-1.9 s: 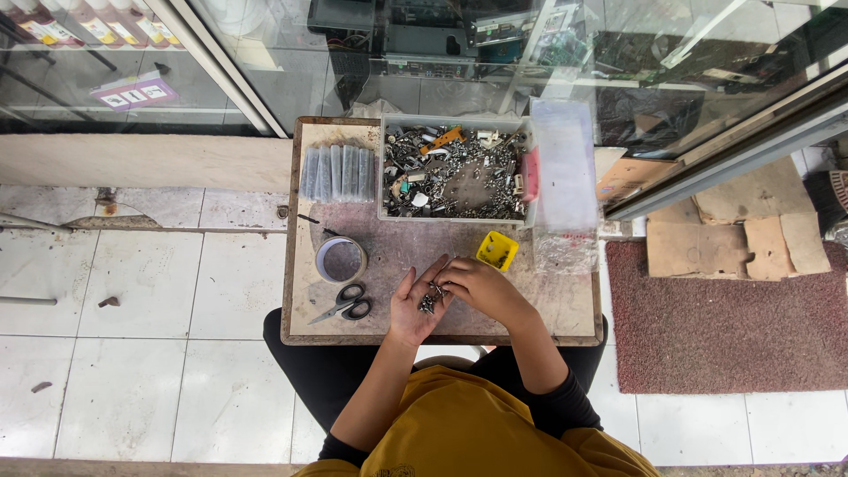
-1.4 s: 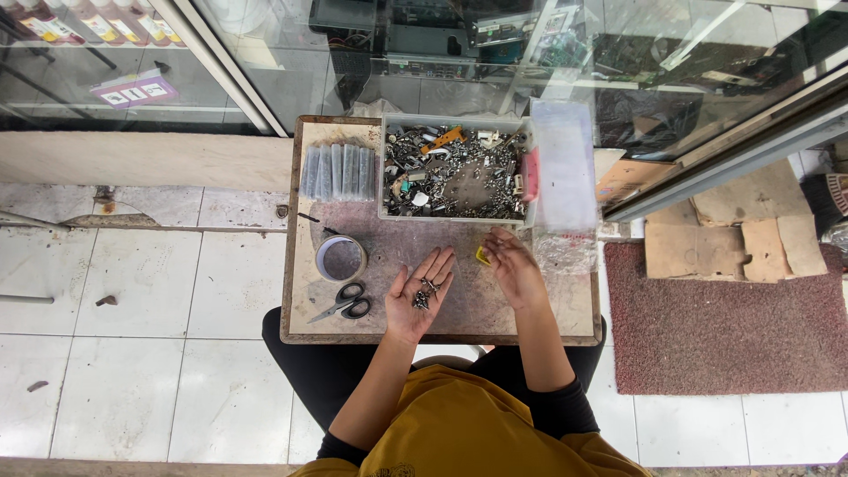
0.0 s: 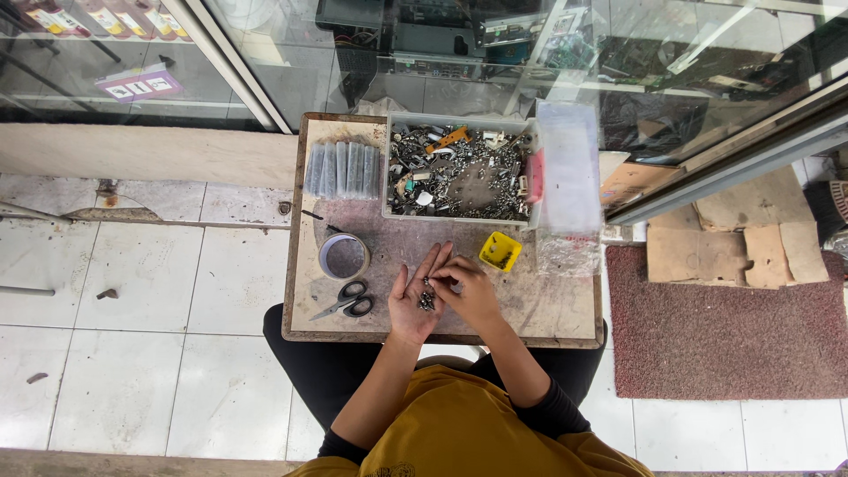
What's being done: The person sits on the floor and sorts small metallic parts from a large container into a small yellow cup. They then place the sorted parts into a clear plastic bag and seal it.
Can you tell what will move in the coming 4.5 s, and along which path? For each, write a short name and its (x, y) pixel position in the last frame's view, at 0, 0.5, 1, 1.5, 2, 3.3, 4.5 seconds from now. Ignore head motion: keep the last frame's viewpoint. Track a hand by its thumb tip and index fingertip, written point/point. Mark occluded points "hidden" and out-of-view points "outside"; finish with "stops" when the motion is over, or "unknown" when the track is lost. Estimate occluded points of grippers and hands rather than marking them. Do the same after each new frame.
handful of small metal screws: (427, 299) (428, 301) (429, 300) (430, 299) (420, 296) (420, 286) (419, 283)
left hand: (402, 269)/(437, 246) (405, 270)/(438, 248) (404, 267)/(441, 245) (404, 267)/(441, 246) (405, 266)/(427, 243) (397, 259)/(419, 231) (392, 257)/(418, 231)
right hand: (432, 281)/(434, 279) (435, 283)/(436, 279) (435, 282)/(440, 279) (434, 282)/(434, 278) (500, 251)/(495, 238) (431, 292)/(432, 287) (423, 296)/(425, 292)

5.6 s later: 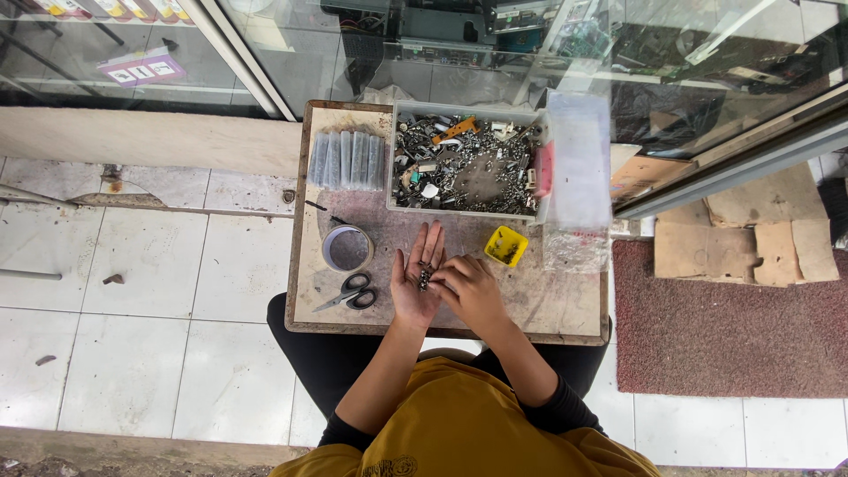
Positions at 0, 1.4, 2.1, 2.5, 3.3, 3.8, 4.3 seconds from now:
left hand: (398, 250)/(426, 224) (395, 254)/(426, 227) (407, 257)/(434, 234) (404, 256)/(433, 230) (402, 254)/(432, 229) (407, 256)/(439, 233) (406, 257)/(444, 235)
right hand: (432, 283)/(436, 278) (493, 246)/(488, 240) (432, 282)/(428, 276) (466, 258)/(461, 259) (498, 252)/(497, 245) (437, 272)/(437, 270) (440, 275)/(436, 269)

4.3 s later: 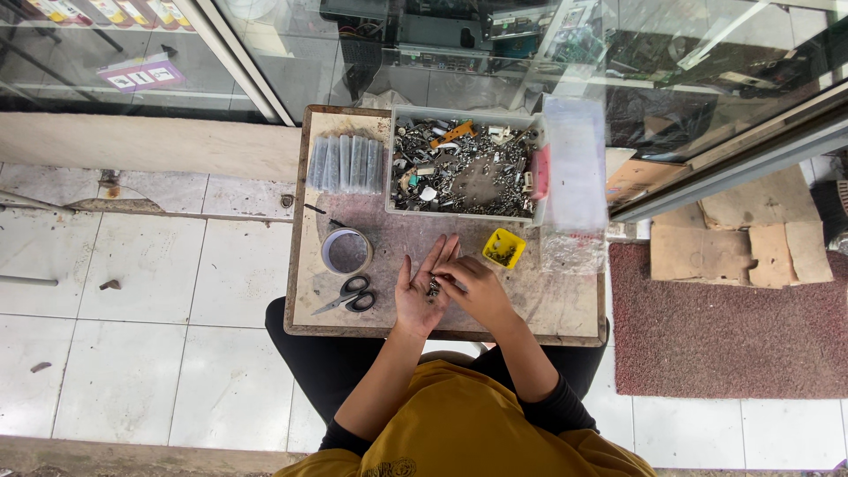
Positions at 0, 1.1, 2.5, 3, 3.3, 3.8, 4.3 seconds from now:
right hand: (440, 276)/(435, 270) (526, 244)/(507, 235) (431, 288)/(435, 280) (526, 245)/(521, 230) (486, 252)/(484, 249) (439, 271)/(441, 269) (436, 290)/(440, 282)

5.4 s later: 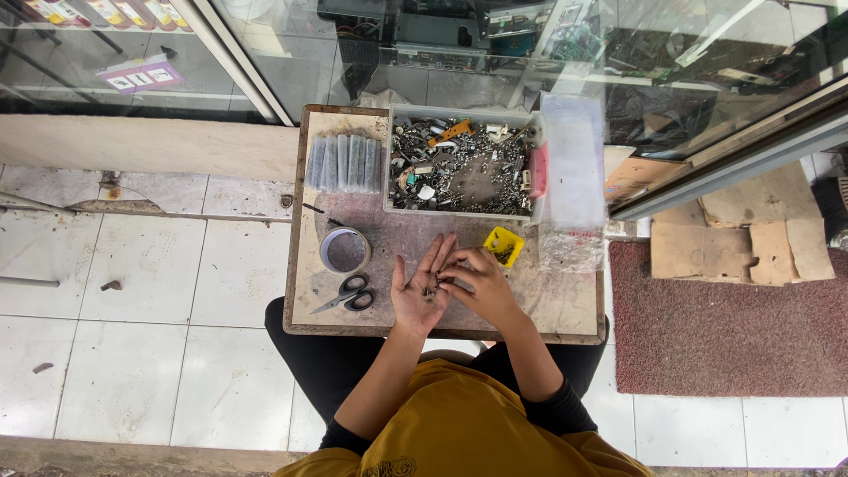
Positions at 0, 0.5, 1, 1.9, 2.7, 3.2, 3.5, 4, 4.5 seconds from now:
handful of small metal screws: (428, 291) (428, 291) (427, 290) (416, 289) (398, 298) (406, 296) (410, 294) (417, 292) hidden
left hand: (395, 257)/(440, 234) (393, 258)/(440, 235) (396, 256)/(439, 234) (385, 258)/(428, 234) (374, 267)/(403, 243) (391, 262)/(424, 239) (399, 264)/(432, 244) (393, 259)/(422, 238) (393, 260)/(421, 237)
right hand: (442, 283)/(447, 277) (455, 271)/(452, 268) (459, 269)/(457, 261) (486, 249)/(483, 239) (479, 255)/(473, 250) (417, 299)/(417, 295) (423, 295)/(425, 286) (496, 245)/(503, 231) (417, 293)/(418, 291)

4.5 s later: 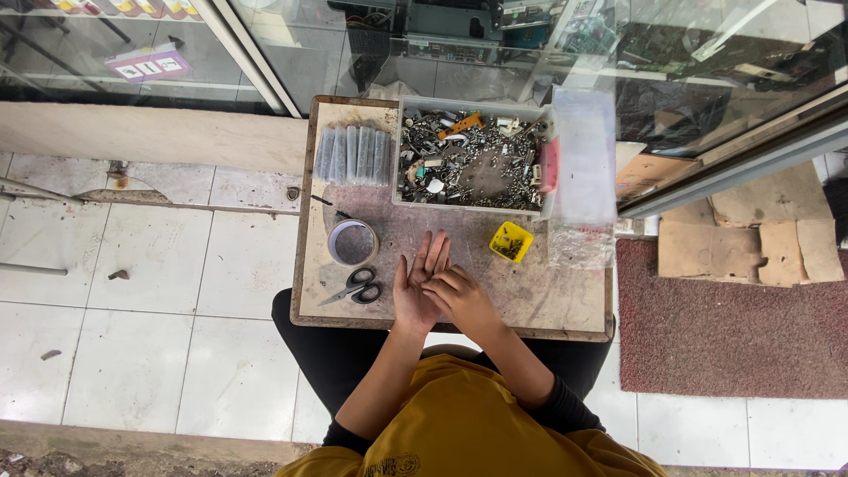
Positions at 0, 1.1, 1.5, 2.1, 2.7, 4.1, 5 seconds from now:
handful of small metal screws: hidden hidden hidden hidden hidden (453, 242) (432, 270)
left hand: (401, 256)/(429, 233) (394, 255)/(423, 227) (404, 260)/(423, 235) (386, 270)/(411, 249) (387, 268)/(412, 251) (435, 226)/(455, 213) (424, 251)/(442, 231)
right hand: (425, 290)/(425, 287) (443, 281)/(442, 279) (486, 191)/(483, 181) (503, 197)/(500, 193) (480, 171)/(481, 192) (451, 234)/(447, 231) (446, 262)/(443, 256)

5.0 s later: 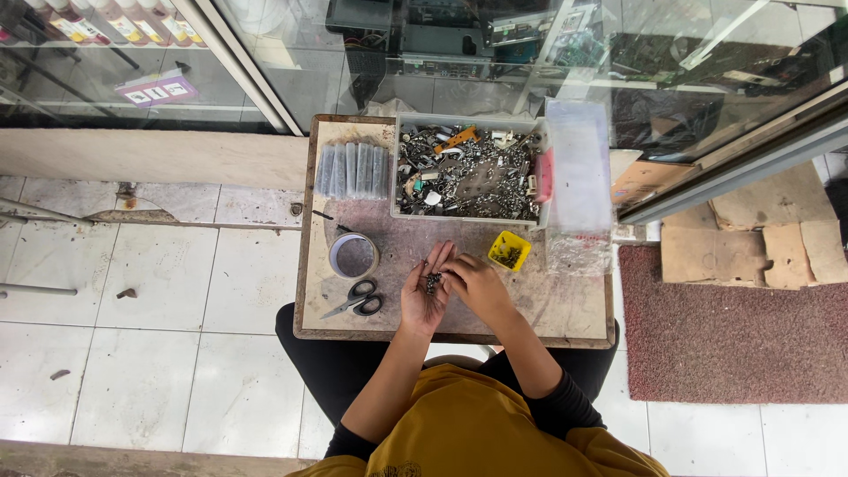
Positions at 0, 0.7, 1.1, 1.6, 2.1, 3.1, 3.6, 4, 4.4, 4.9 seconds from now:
handful of small metal screws: (432, 281) (427, 293) (433, 294) (435, 296) (436, 295) (436, 300) (432, 293) (431, 298) (430, 302) (427, 290)
left hand: (423, 262)/(441, 243) (413, 275)/(433, 254) (416, 276)/(444, 258) (422, 277)/(448, 259) (421, 278)/(447, 258) (421, 277)/(450, 259) (411, 276)/(444, 257) (414, 276)/(443, 256) (414, 277)/(443, 258) (401, 275)/(434, 252)
right hand: (446, 273)/(442, 267) (498, 262)/(497, 244) (445, 289)/(442, 286) (442, 292)/(441, 288) (471, 271)/(472, 267) (444, 291)/(442, 283) (503, 251)/(506, 240) (433, 299)/(431, 296) (435, 298)/(435, 290) (504, 251)/(503, 238)

